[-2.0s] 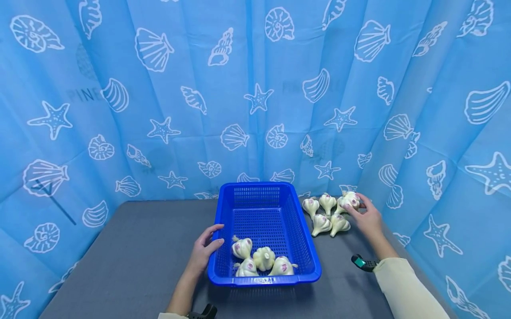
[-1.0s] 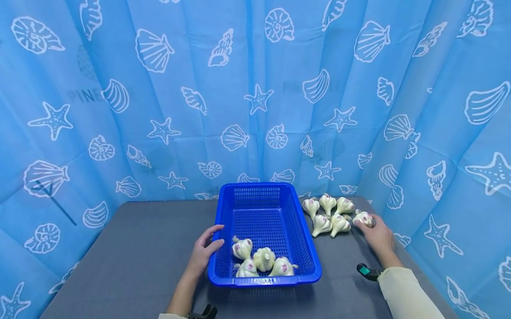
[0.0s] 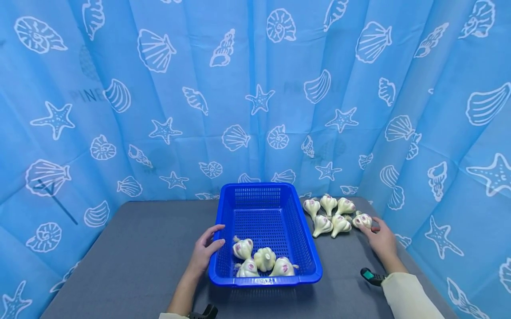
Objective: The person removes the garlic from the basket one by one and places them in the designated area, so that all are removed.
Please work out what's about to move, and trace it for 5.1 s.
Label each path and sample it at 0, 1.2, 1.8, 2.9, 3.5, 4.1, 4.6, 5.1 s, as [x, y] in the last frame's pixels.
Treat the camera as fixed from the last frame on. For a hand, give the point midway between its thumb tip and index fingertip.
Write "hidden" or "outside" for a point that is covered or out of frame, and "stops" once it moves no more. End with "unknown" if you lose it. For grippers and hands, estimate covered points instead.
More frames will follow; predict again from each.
right hand: [373, 222] [369, 220] [348, 207] [299, 200] [276, 208] [261, 234] [261, 250] [265, 260]

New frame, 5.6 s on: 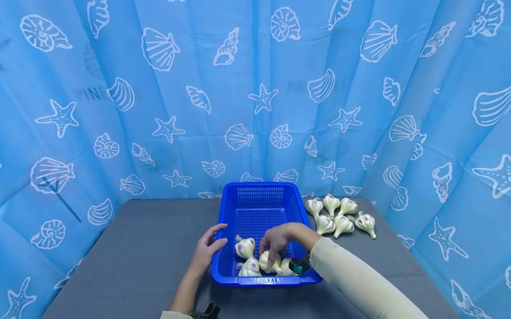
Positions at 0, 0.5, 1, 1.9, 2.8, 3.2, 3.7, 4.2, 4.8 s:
white garlic bulb with purple streaks: [269, 261] [270, 254] [275, 244] [292, 221] [324, 210] [333, 224] [333, 238] [331, 244] [350, 264]
right hand: [270, 262] [272, 256] [277, 244] [292, 218] [325, 209] [335, 221] [334, 235] [330, 239] [333, 229]

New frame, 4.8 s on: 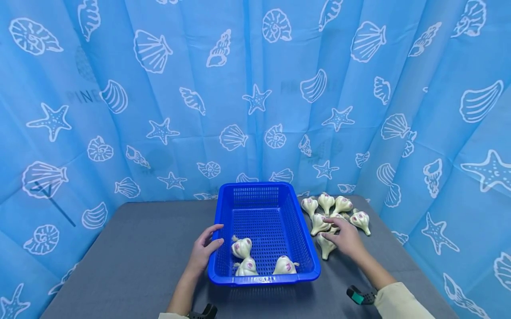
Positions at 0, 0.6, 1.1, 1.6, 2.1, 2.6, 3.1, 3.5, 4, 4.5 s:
white garlic bulb with purple streaks: [326, 243] [326, 243] [326, 243] [326, 243] [344, 260] [331, 245] [325, 240] stops
right hand: [328, 227] [324, 215] [331, 230] [338, 244] [339, 253] [330, 240] [324, 237] [326, 225] [304, 206] [273, 205]

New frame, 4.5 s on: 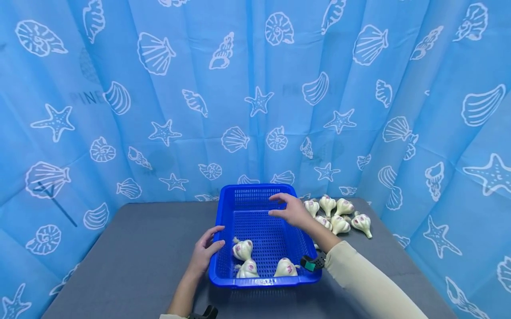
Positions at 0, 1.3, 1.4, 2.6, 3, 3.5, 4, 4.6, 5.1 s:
white garlic bulb with purple streaks: [243, 250] [242, 249] [242, 250] [252, 237] [261, 225] [275, 212] [287, 207] [306, 207] [325, 207]
right hand: [274, 206] [241, 242] [241, 244] [252, 234] [262, 222] [276, 209] [290, 202] [313, 202] [334, 204]

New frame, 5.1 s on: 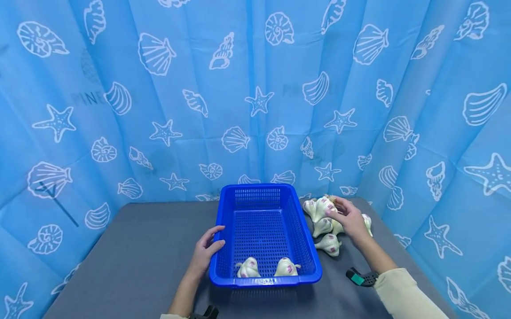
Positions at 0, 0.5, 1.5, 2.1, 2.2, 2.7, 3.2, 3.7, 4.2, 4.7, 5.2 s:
white garlic bulb with purple streaks: [325, 207] [343, 219] [357, 238] [352, 238] stops
right hand: [334, 204] [354, 216] [368, 237] [365, 234] [365, 234] [372, 233] [361, 222] [336, 210] [304, 213] [284, 228] [276, 253]

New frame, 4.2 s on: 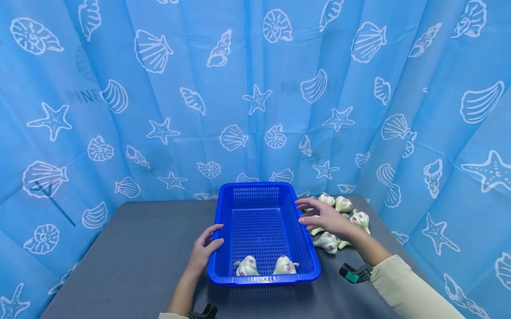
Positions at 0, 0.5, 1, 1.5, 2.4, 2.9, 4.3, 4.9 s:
white garlic bulb with purple streaks: [284, 266] [284, 266] [284, 266] [280, 267] [267, 254] [269, 230] [315, 201] [346, 209]
right hand: [302, 211] [283, 226] [275, 251] [274, 268] [270, 255] [267, 232] [317, 196] [349, 203]

